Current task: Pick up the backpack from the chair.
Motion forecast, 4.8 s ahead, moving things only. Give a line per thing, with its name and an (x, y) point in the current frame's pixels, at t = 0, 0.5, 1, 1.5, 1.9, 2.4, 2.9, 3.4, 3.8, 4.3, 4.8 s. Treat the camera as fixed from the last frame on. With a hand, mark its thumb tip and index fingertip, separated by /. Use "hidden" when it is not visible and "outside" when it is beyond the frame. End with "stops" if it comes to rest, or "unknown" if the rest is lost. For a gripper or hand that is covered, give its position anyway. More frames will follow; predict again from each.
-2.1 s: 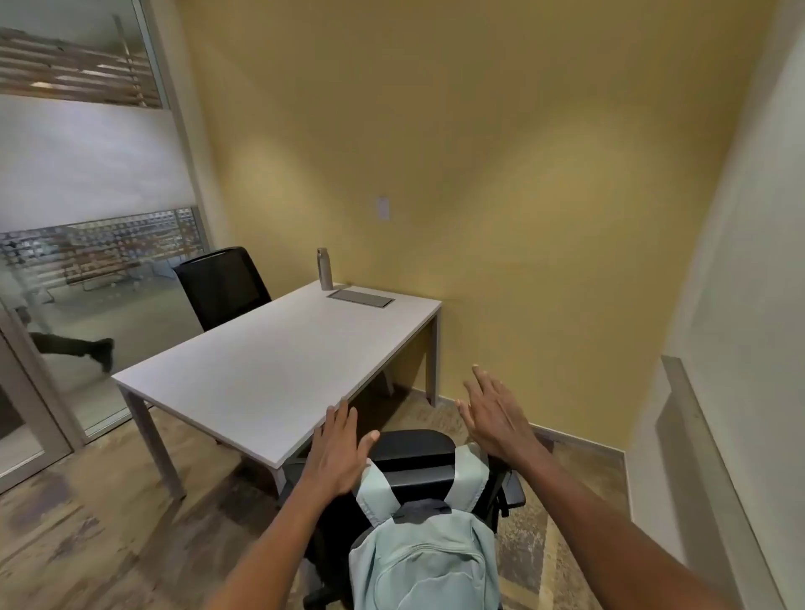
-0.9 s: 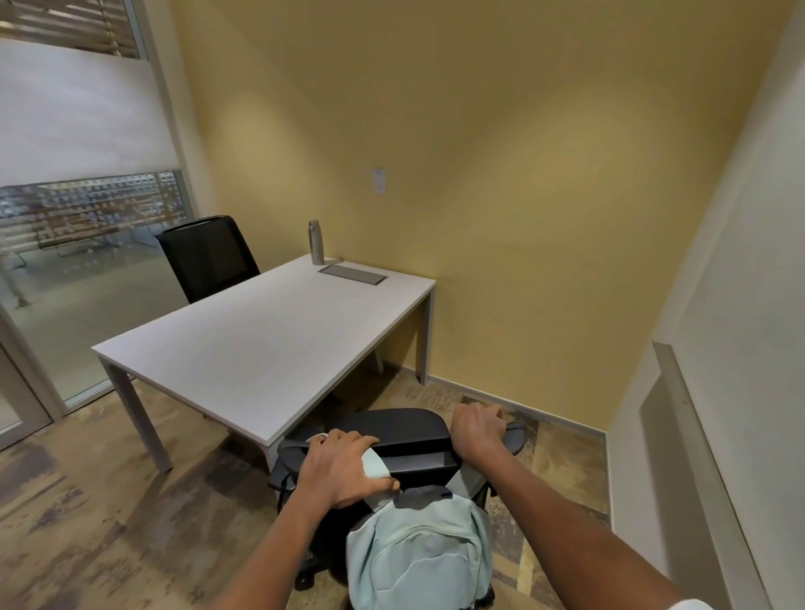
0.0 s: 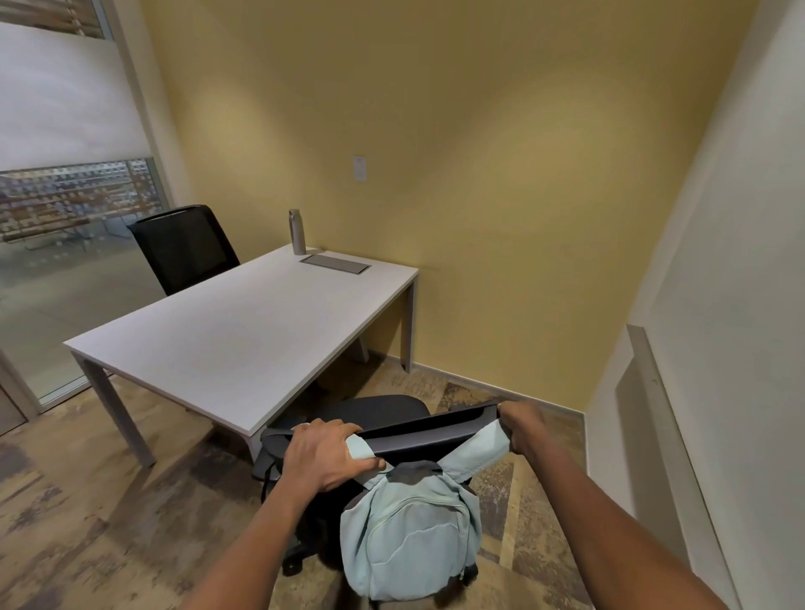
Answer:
mint green backpack: (410, 535) (389, 564) (373, 564) (372, 573) (362, 600) outside outside (512, 597) (593, 511) (615, 394) (576, 312)
left hand: (385, 457)/(363, 425) (390, 456)/(368, 434) (379, 456)/(359, 432) (378, 458)/(354, 422) (306, 435)/(288, 430) (252, 472)/(242, 511) (389, 557)/(380, 543) (505, 467)/(490, 485) (582, 397)/(552, 415) (589, 303)/(576, 321) (553, 250)/(543, 264)
right hand: (495, 420)/(506, 423) (505, 448)/(493, 450) (359, 519)/(385, 477) (405, 503)/(403, 512) (379, 509)/(381, 514) (388, 530)/(393, 534) (443, 529)/(443, 535) (555, 529)/(541, 490) (654, 466)/(672, 469) (655, 345)/(657, 339) (605, 276)/(610, 272)

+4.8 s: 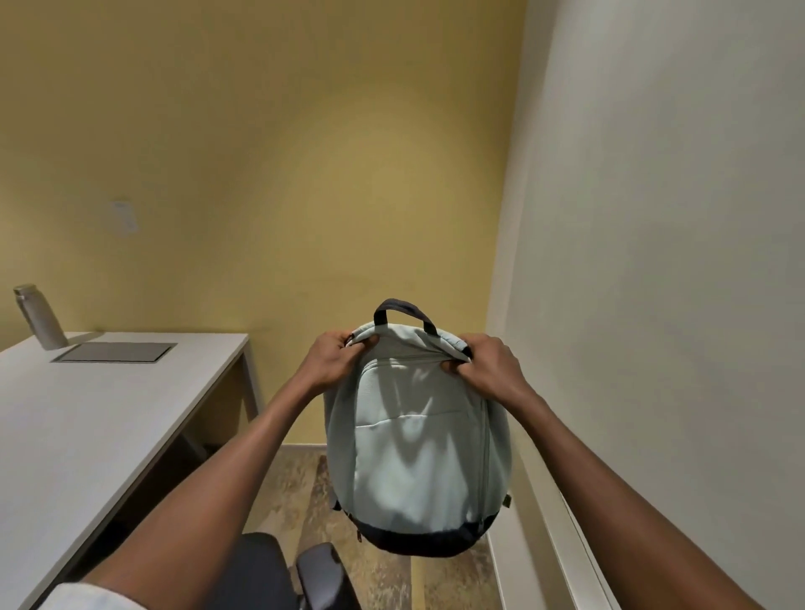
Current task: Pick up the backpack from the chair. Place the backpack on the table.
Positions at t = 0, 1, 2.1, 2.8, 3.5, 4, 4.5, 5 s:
mint green backpack: (418, 440) (347, 314) (235, 289) (201, 285) (197, 295) (199, 301) (200, 302) (198, 295)
left hand: (372, 338)/(362, 360) (311, 256)/(308, 267) (197, 238)/(199, 247) (168, 236)/(170, 241) (158, 254)/(148, 263) (184, 292)/(163, 310) (176, 288)/(158, 305) (177, 279)/(156, 287)
right hand: (446, 365)/(451, 361) (355, 265)/(363, 261) (242, 248)/(249, 245) (206, 249)/(212, 249) (200, 253)/(201, 249) (206, 275)/(197, 265) (206, 272)/(201, 267) (205, 265)/(204, 256)

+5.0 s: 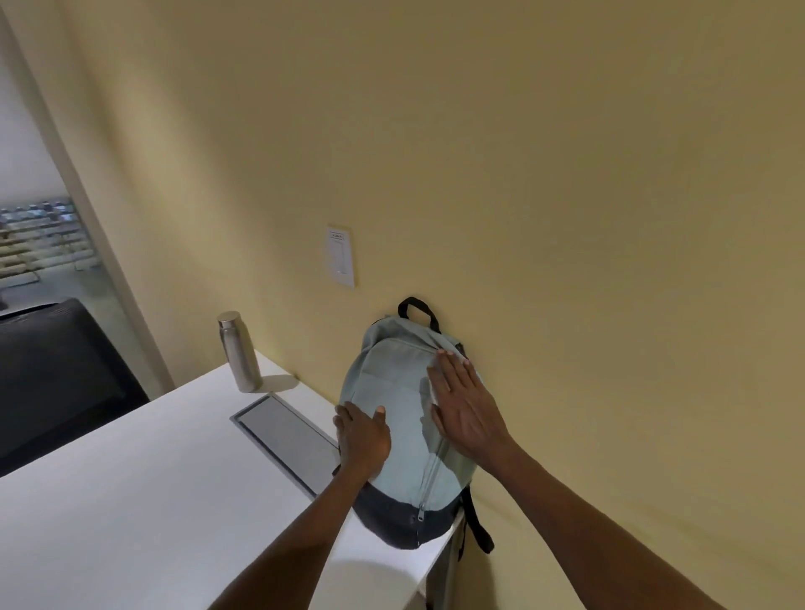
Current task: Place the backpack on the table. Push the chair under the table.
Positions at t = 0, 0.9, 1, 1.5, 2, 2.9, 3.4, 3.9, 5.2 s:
left hand: (377, 407)/(344, 404) (498, 489)/(452, 440) (505, 498)/(463, 446) outside/(498, 574) outside outside unknown
right hand: (433, 402)/(436, 371) (587, 481)/(570, 423) (609, 492)/(588, 430) outside/(698, 544) outside outside unknown

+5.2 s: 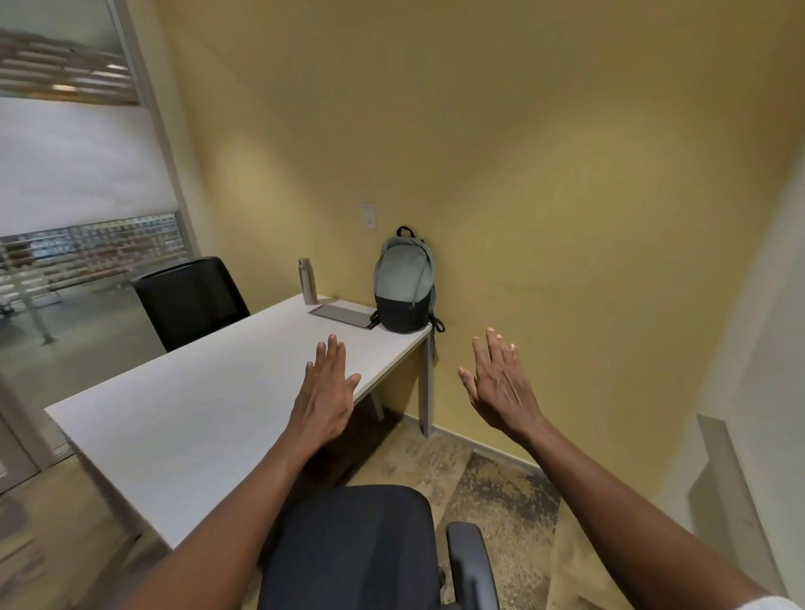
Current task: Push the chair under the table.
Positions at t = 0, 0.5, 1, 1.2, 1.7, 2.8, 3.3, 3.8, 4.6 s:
black office chair: (362, 572) (362, 572) (362, 572) (362, 572) outside outside (369, 593) (395, 517) (404, 449)
left hand: (352, 372)/(338, 340) (322, 418)/(309, 375) (254, 503)/(242, 447) (225, 544)/(217, 482) outside outside/(288, 578) (359, 560)/(347, 499) (382, 492)/(358, 458) (408, 423)/(375, 414)
right hand: (464, 368)/(480, 337) (444, 409)/(465, 370) (391, 501)/(421, 442) (358, 533)/(392, 470) outside outside/(416, 573) (430, 552)/(451, 486) (444, 479)/(455, 437) (457, 403)/(449, 381)

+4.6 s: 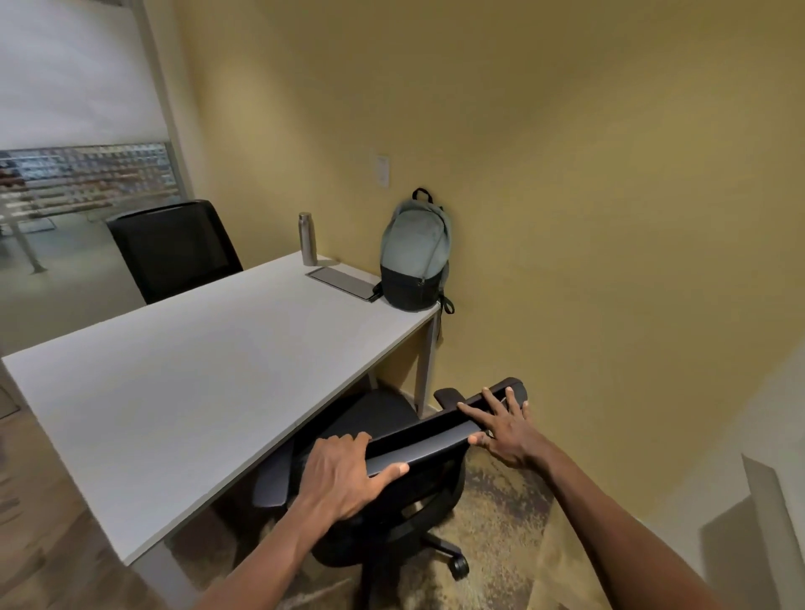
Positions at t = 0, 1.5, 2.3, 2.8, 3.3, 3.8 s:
black office chair: (396, 488) (398, 424) (389, 402) (374, 390) (368, 385) (360, 395)
left hand: (404, 465)/(364, 437) (422, 373)/(395, 354) (409, 352)/(384, 340) (385, 342)/(370, 328) (372, 340)/(353, 325) (357, 346)/(335, 332)
right hand: (467, 432)/(460, 400) (454, 351)/(437, 328) (429, 330)/(415, 314) (411, 321)/(397, 306) (401, 319)/(390, 306) (404, 318)/(409, 296)

